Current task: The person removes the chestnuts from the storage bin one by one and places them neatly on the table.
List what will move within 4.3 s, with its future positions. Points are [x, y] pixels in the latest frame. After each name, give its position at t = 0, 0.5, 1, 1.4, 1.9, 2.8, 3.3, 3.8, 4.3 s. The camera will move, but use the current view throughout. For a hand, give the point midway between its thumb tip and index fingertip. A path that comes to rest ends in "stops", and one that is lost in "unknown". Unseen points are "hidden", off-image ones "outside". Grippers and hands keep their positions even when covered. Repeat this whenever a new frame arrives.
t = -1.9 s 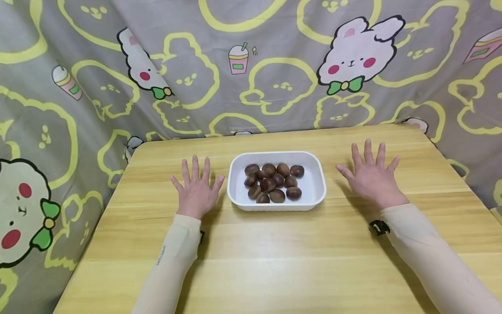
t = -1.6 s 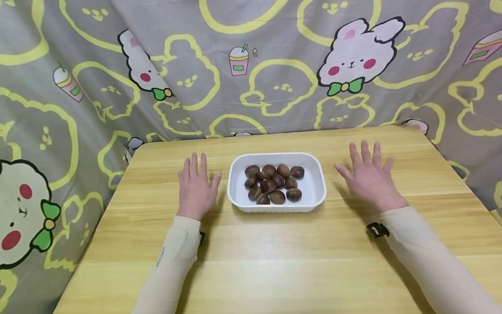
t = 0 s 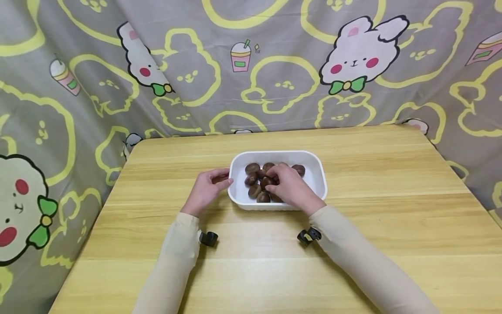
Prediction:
brown chestnut: [267, 183] [261, 184] [260, 184] [263, 180] [283, 165] [341, 152] [346, 164] stops
right hand: [267, 183] [262, 182] [260, 183] [265, 179] [287, 165] [346, 150] [351, 161] [353, 163] [357, 161]

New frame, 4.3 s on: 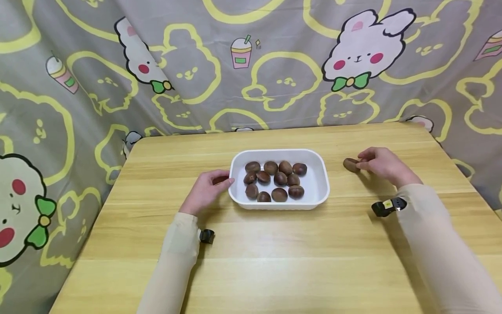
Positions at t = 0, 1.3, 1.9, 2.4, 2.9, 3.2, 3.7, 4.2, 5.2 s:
brown chestnut: [296, 191] [296, 191] [294, 193] [295, 195] [295, 196] [295, 190] [320, 167] [362, 161] [379, 167]
right hand: [360, 159] [295, 186] [293, 193] [294, 196] [295, 198] [295, 192] [320, 166] [366, 158] [379, 165]

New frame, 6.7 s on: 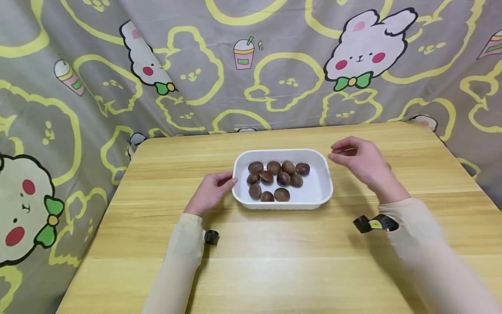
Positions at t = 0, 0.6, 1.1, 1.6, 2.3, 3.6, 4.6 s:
brown chestnut: [296, 180] [296, 180] [295, 181] [294, 183] [299, 176] [351, 148] [406, 160]
right hand: [332, 152] [296, 175] [295, 181] [293, 184] [297, 179] [349, 145] [408, 156]

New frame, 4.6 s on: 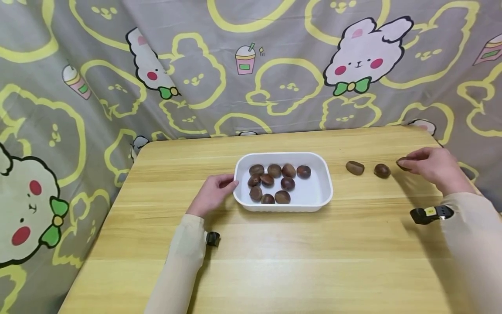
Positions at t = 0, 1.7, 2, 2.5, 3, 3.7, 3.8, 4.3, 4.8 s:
brown chestnut: [404, 163] [408, 173] stops

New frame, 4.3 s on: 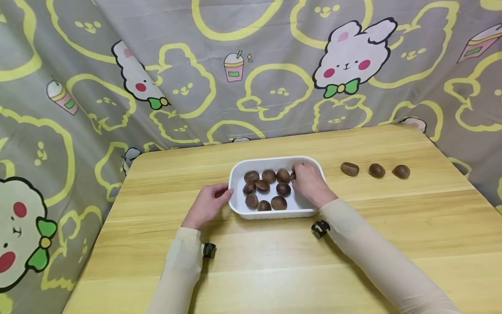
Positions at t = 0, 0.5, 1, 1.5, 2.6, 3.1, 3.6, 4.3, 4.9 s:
brown chestnut: [295, 175] [292, 177] [300, 170] [316, 162] [375, 158] [400, 156] [425, 158] [421, 169] [423, 169]
right hand: [296, 179] [292, 180] [297, 172] [315, 162] [375, 156] [402, 154] [428, 155] [428, 164] [424, 155]

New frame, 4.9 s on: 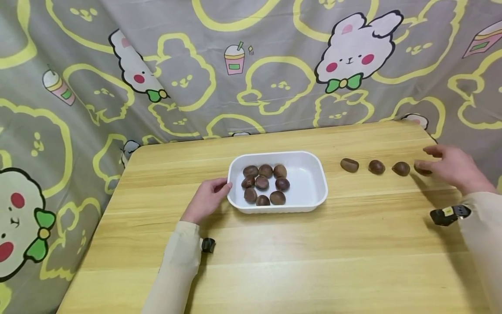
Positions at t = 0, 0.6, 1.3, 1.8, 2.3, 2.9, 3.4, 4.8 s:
dark brown chestnut: [282, 184] [282, 184] [282, 184] [282, 184] [282, 184] [283, 184] [284, 184] [328, 164]
right hand: [425, 152] [364, 141] [294, 169] [280, 179] [281, 184] [283, 186] [284, 186] [327, 164]

